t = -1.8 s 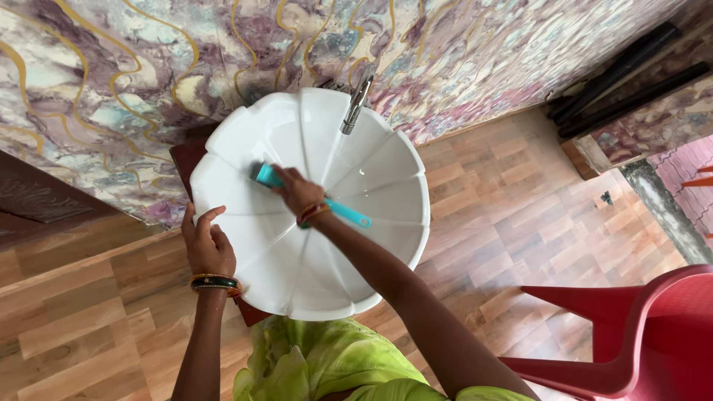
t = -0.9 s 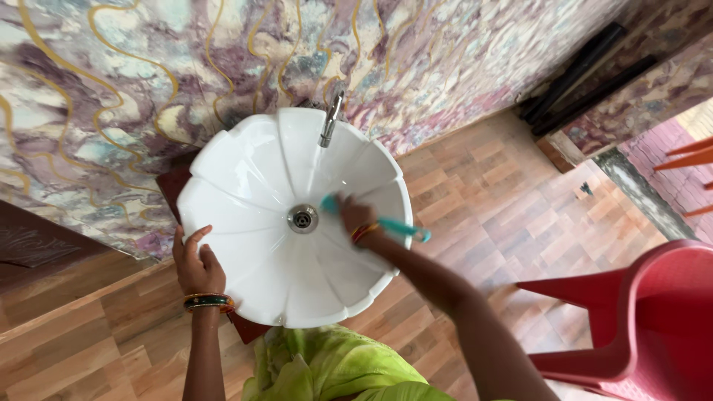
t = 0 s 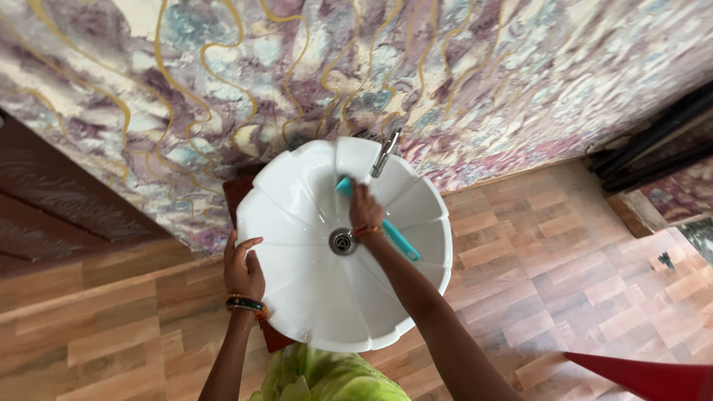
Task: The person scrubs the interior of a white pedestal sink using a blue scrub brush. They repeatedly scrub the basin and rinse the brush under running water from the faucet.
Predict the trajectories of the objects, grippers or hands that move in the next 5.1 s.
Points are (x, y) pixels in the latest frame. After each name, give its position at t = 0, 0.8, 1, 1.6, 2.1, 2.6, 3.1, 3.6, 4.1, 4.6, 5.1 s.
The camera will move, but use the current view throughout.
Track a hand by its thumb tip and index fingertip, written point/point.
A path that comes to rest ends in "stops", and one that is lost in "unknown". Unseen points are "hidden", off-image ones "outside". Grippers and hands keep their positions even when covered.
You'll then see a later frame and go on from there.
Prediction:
blue scrub brush: (379, 219) (363, 236) (306, 226) (329, 267) (388, 256) (361, 282) (406, 248) (412, 254) (435, 262) (414, 230) (388, 217)
left hand: (250, 251)/(258, 240) (251, 252)/(258, 241) (243, 247)/(239, 233) (240, 249)/(234, 234) (249, 252)/(238, 235) (249, 253)/(241, 236) (255, 251)/(241, 236) (261, 252)/(246, 235) stops
right hand: (355, 201)/(356, 182) (321, 240)/(314, 219) (271, 232)/(267, 207) (295, 269)/(287, 243) (351, 253)/(342, 228) (324, 278)/(319, 244) (369, 247)/(357, 225) (379, 285)/(361, 269) (427, 313)/(397, 307) (403, 266)/(387, 257) (355, 241)/(341, 225)

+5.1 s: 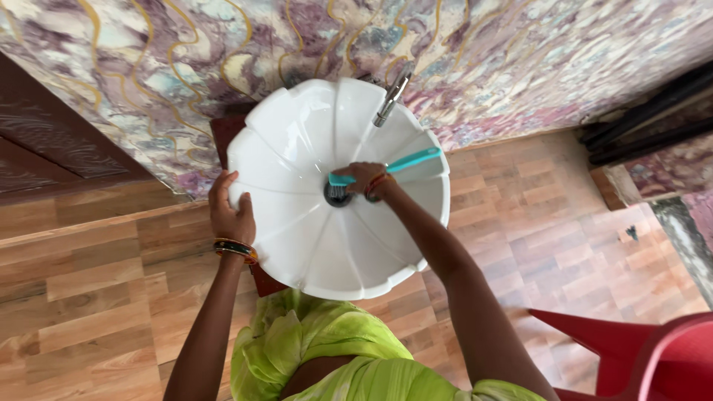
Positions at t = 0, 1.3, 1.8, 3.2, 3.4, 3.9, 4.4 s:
blue scrub brush: (384, 168) (403, 166) (392, 172) (419, 169) (377, 201) (349, 237) (349, 254)
left hand: (245, 194)/(235, 173) (248, 195)/(241, 177) (249, 197)/(242, 178) (247, 196)/(240, 179) (240, 191)/(241, 178) (217, 199)/(230, 174) (243, 208)/(228, 185)
right hand: (348, 190)/(335, 173) (381, 155)/(364, 128) (361, 164)/(348, 139) (395, 149)/(386, 124) (354, 188)/(349, 155) (310, 222)/(298, 189) (305, 251)/(292, 216)

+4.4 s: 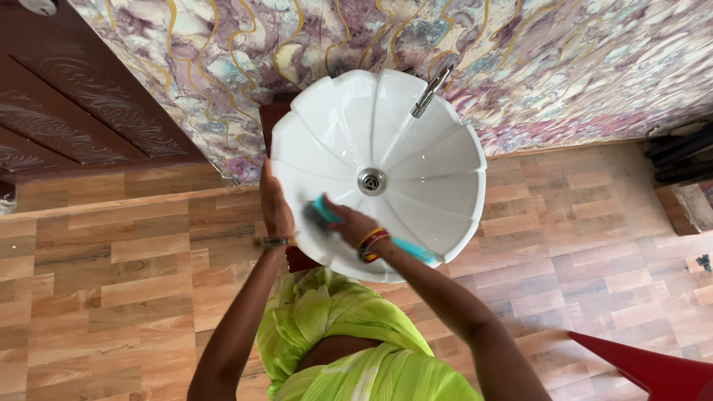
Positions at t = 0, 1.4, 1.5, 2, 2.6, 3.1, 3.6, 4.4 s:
blue scrub brush: (373, 234) (523, 202) (524, 192) (504, 139) (437, 131) (446, 140) (441, 141) (453, 193)
left hand: (277, 178)/(265, 158) (395, 126)/(369, 96) (399, 124)/(372, 97) (462, 201)/(462, 179) (424, 164)/(400, 149) (450, 225)/(420, 220) (422, 254)/(392, 251) (422, 278)/(382, 270)
right hand: (332, 227)/(321, 193) (478, 204)/(468, 174) (480, 198)/(469, 168) (461, 154)/(440, 129) (412, 134)/(386, 131) (434, 179)/(407, 176) (425, 184)/(404, 177) (435, 225)/(403, 222)

